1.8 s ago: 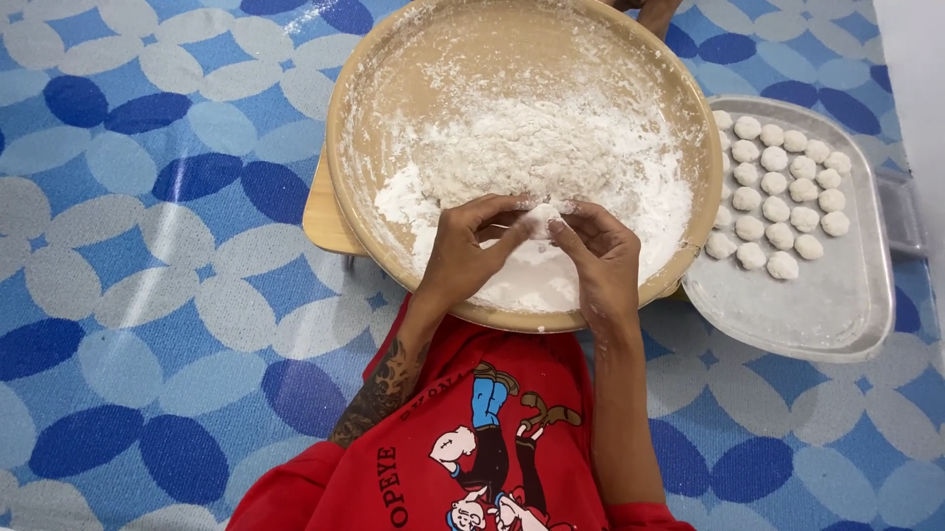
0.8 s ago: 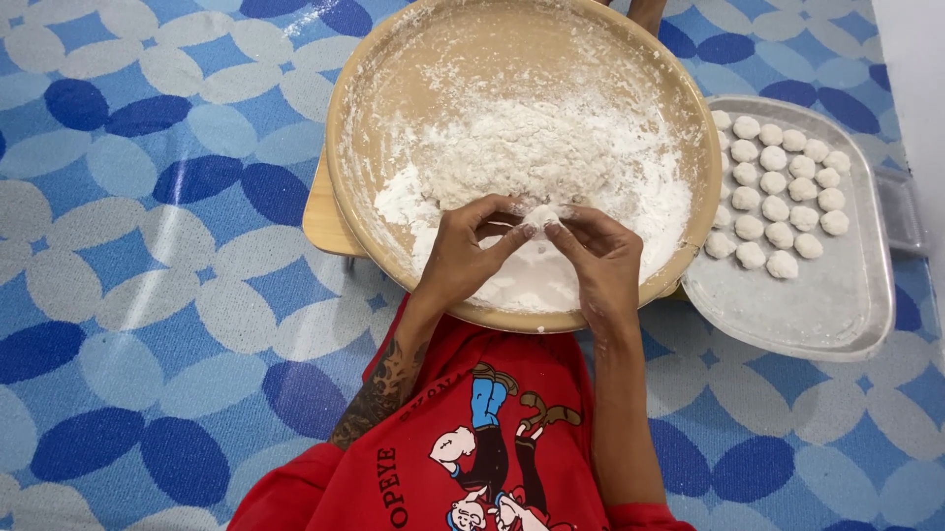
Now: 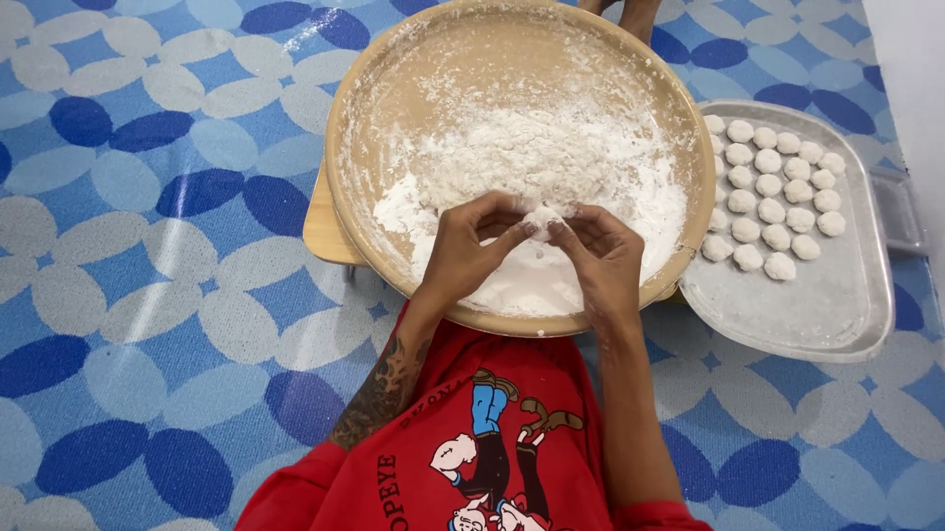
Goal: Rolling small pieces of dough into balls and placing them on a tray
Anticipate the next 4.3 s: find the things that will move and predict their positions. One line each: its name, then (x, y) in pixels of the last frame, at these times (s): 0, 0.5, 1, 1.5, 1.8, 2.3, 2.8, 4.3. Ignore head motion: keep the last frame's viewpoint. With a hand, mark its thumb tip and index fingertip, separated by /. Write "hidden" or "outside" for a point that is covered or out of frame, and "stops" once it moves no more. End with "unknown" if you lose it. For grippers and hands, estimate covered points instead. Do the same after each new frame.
small white dough ball: (542, 220) (542, 186) (541, 185) (541, 183) (544, 186) stops
left hand: (534, 231)/(530, 210) (537, 197)/(535, 175) (535, 192)/(531, 175) (533, 189)/(529, 170) (533, 192)/(534, 174) (536, 192)/(533, 180) (538, 194)/(537, 171) (542, 198)/(537, 179)
right hand: (548, 226)/(560, 213) (539, 198)/(552, 177) (546, 188)/(556, 172) (541, 190)/(557, 174) (548, 187)/(561, 176) (538, 200)/(556, 182) (548, 198)/(560, 184) (541, 208)/(553, 185)

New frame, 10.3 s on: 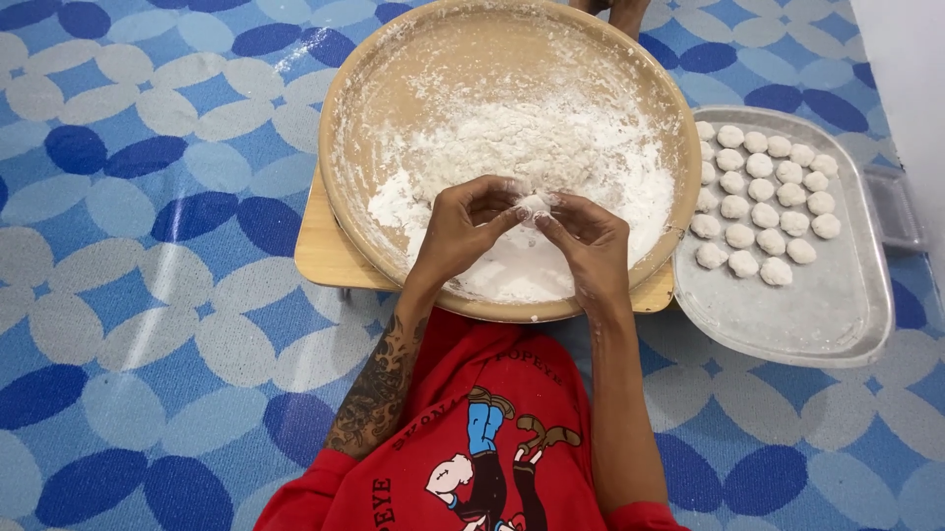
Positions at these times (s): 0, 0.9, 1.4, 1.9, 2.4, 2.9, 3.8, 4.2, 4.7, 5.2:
small white dough ball: (533, 205) (537, 204) (536, 205) (534, 204) (536, 208) (635, 190) (803, 280) stops
left hand: (528, 214)/(523, 191) (524, 212)/(521, 198) (525, 213)/(523, 190) (527, 212)/(525, 193) (526, 215)/(525, 189) (622, 201)/(621, 184) (777, 268)/(794, 256) (773, 266)/(781, 258) (664, 238)/(671, 213) (460, 229)/(462, 172)
right hand: (533, 219)/(548, 200) (542, 212)/(560, 196) (540, 216)/(551, 203) (529, 221)/(545, 199) (537, 215)/(550, 199) (636, 205)/(656, 191) (812, 282)/(824, 270) (811, 286)/(821, 274) (695, 210)/(704, 195) (506, 222)/(491, 180)

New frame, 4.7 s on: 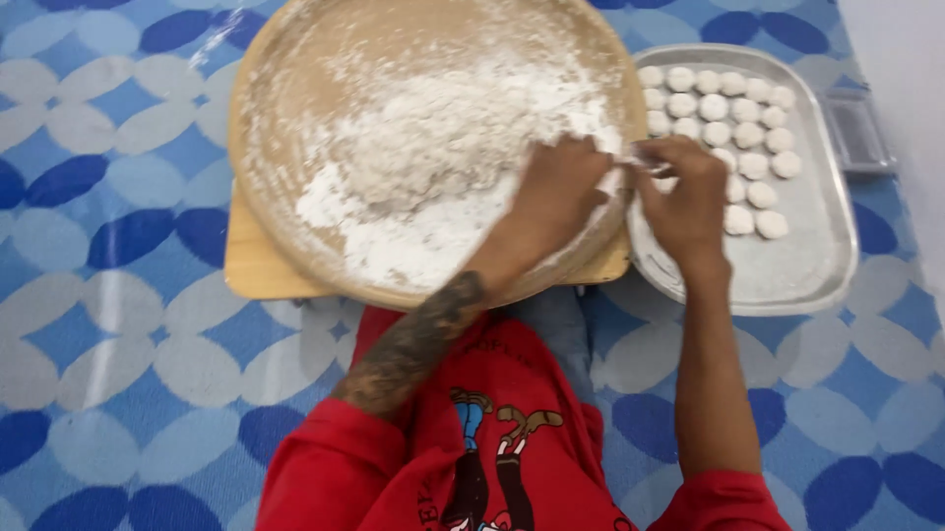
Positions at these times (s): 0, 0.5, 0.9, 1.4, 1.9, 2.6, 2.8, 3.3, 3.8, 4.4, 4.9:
small floury dough piece: hidden hidden hidden hidden hidden hidden hidden (464, 177) (497, 170) (514, 134) (483, 153)
large floury dough lump: (436, 140) (436, 140) (411, 140) (409, 137) (410, 135) (411, 134) (416, 132) (413, 136) (425, 136) (441, 123) (432, 125)
large round tan basin: (437, 133) (437, 133) (437, 133) (437, 133) (437, 133) (437, 133) (437, 133) (408, 142) (410, 144) (403, 130) (398, 129)
left hand: (603, 197)/(607, 170) (389, 215)/(378, 154) (389, 196)/(380, 155) (394, 195)/(378, 148) (404, 183)/(396, 151) (405, 183)/(396, 154) (407, 186)/(396, 156) (403, 184)/(398, 158) (403, 184)/(400, 160) (415, 174)/(404, 149) (418, 175)/(405, 149)
right hand: (629, 164)/(636, 147) (434, 202)/(407, 160) (437, 190)/(412, 158) (431, 179)/(417, 158) (433, 175)/(415, 155) (439, 171)/(422, 152) (442, 164)/(432, 155) (451, 191)/(454, 162) (487, 184)/(484, 164) (497, 143)/(507, 121) (485, 165)/(478, 133)

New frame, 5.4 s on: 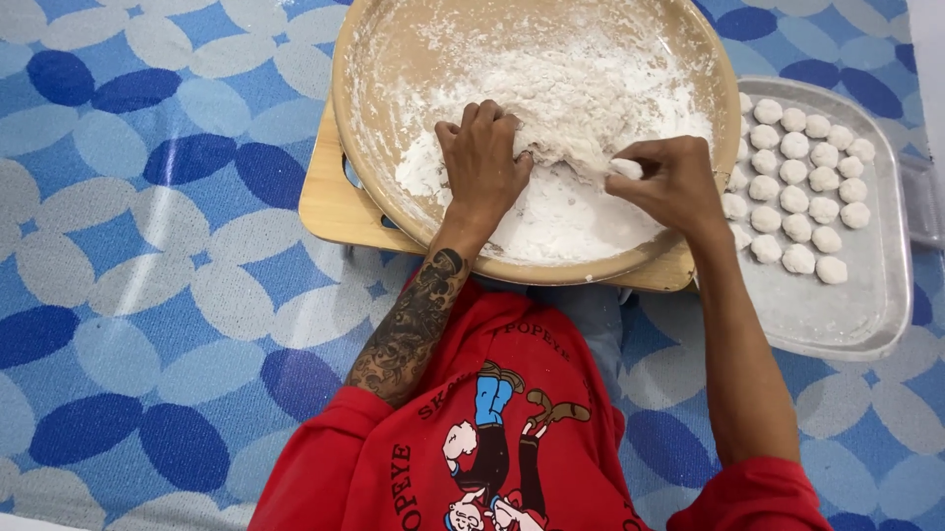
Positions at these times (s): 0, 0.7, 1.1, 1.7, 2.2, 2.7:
small floury dough piece: (625, 170) (594, 154) (574, 150) (555, 148) (565, 164) (579, 177)
large floury dough lump: (554, 112) (550, 112) (534, 111) stops
left hand: (521, 153)/(513, 126) (550, 169)/(517, 135) (577, 171)/(572, 129) (568, 161)/(549, 141) (555, 203)/(559, 128) (518, 181)/(505, 115)
right hand: (605, 182)/(615, 169) (648, 145)/(608, 148) (653, 148)/(593, 146) (656, 131)/(620, 145) (581, 166)/(576, 154) (584, 186)/(593, 167)

